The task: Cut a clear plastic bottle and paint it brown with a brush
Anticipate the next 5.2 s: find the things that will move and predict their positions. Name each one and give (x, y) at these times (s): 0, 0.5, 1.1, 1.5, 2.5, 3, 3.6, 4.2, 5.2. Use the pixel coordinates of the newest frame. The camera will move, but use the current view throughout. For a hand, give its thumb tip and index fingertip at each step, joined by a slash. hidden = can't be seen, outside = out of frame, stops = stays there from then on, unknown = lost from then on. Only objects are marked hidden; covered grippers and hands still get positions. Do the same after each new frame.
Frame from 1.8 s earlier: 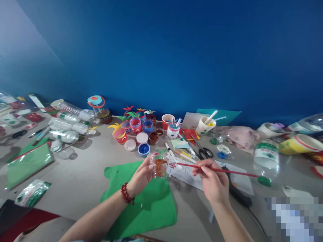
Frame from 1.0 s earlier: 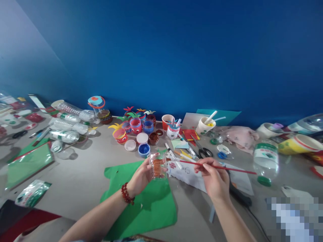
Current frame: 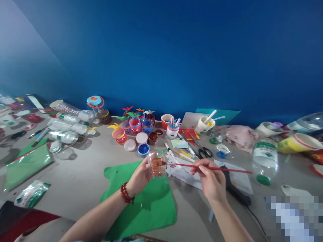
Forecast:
long red paintbrush: (206, 168) (206, 170) (211, 169) (207, 171) (208, 171) (207, 172) (209, 177) (209, 177) (208, 175)
right hand: (200, 165)/(197, 167) (199, 167)/(196, 169) (202, 167)/(200, 169) (198, 168)/(195, 170) (199, 169)/(197, 170) (198, 169)/(196, 170) (195, 173)/(192, 175) (195, 174)/(191, 176) (196, 171)/(192, 172)

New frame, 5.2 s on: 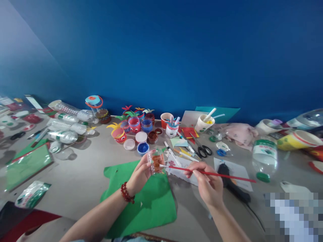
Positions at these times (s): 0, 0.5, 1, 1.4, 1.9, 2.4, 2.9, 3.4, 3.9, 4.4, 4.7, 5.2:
long red paintbrush: (207, 173) (210, 171) (214, 168) (208, 170) (211, 171) (215, 168) (210, 170) (207, 169) (215, 168) (210, 169) stops
right hand: (195, 170)/(192, 171) (198, 168)/(195, 169) (202, 165)/(200, 166) (196, 167)/(194, 169) (199, 167)/(196, 168) (202, 165)/(200, 166) (198, 166)/(196, 167) (197, 167)/(195, 168) (203, 165)/(201, 166) (199, 166)/(198, 167) (204, 165)/(202, 166) (203, 166)/(201, 166)

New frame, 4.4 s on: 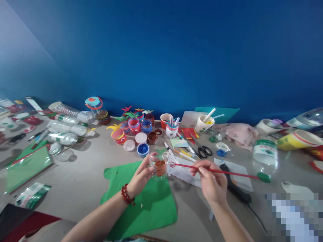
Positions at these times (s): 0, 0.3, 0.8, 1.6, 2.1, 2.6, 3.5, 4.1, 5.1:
long red paintbrush: (210, 170) (214, 169) (211, 169) (212, 170) (207, 171) (205, 171) (208, 173) (214, 173) (215, 177)
left hand: (153, 167)/(156, 153) (153, 167)/(155, 154) (152, 166)/(156, 153) (150, 165)/(157, 154) (149, 163)/(155, 154) (148, 163)/(155, 153) (147, 163)/(154, 154) (147, 163)/(155, 154) (153, 168)/(156, 156)
right hand: (199, 167)/(198, 168) (204, 165)/(202, 166) (203, 167)/(201, 167) (202, 167)/(200, 167) (200, 168)/(198, 169) (199, 169)/(197, 170) (200, 169)/(198, 171) (204, 170)/(203, 171) (206, 173)/(203, 174)

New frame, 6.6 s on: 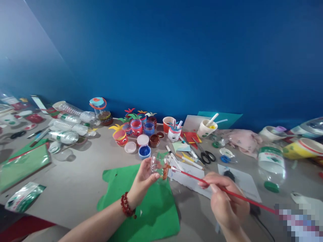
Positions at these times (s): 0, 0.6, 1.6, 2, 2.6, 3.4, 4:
right hand: (211, 183)/(206, 183) (209, 182)/(205, 182) (208, 178)/(204, 178) (203, 179)/(200, 180) (208, 177)/(204, 177) (207, 180)/(204, 181) (209, 179)/(205, 180)

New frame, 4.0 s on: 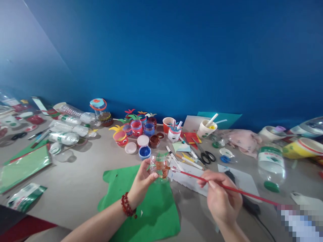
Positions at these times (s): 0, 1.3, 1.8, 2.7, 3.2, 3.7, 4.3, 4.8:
cut clear plastic bottle piece with brown paint: (159, 165) (157, 163) (156, 162) (168, 177) (172, 181) (172, 182) (177, 176) (180, 171)
long red paintbrush: (220, 186) (222, 185) (221, 186) (187, 179) (191, 182) (192, 183) (200, 176) (203, 171)
left hand: (157, 173)/(155, 161) (154, 168)/(154, 159) (153, 166)/(151, 159) (162, 187)/(161, 161) (168, 212)/(164, 163) (169, 206)/(165, 164) (151, 171)/(148, 183) (153, 173)/(157, 173)
right hand: (208, 179)/(205, 180) (210, 179)/(207, 178) (208, 179)/(204, 179) (173, 205)/(179, 161) (176, 202)/(182, 162) (177, 201)/(182, 163) (180, 193)/(189, 161) (182, 185)/(192, 157)

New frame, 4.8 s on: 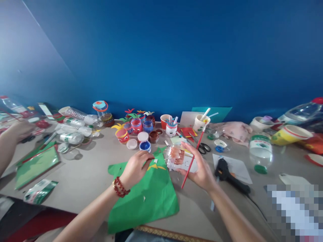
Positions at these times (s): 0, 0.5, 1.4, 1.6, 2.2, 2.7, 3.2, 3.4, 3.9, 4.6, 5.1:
small yellow paper piece: (161, 168) (161, 168) (161, 168) (161, 168) (163, 170) (161, 164) (168, 164) (169, 161) (171, 158) stops
left hand: (153, 160)/(156, 160) (154, 160)/(156, 160) (153, 173)/(149, 168) (150, 173)/(156, 170) (161, 167)/(161, 169) (159, 165)/(161, 165) (168, 163)/(165, 165) (169, 161)/(164, 162) (171, 160)/(166, 162) (172, 159)/(169, 164) (170, 158)/(167, 165)

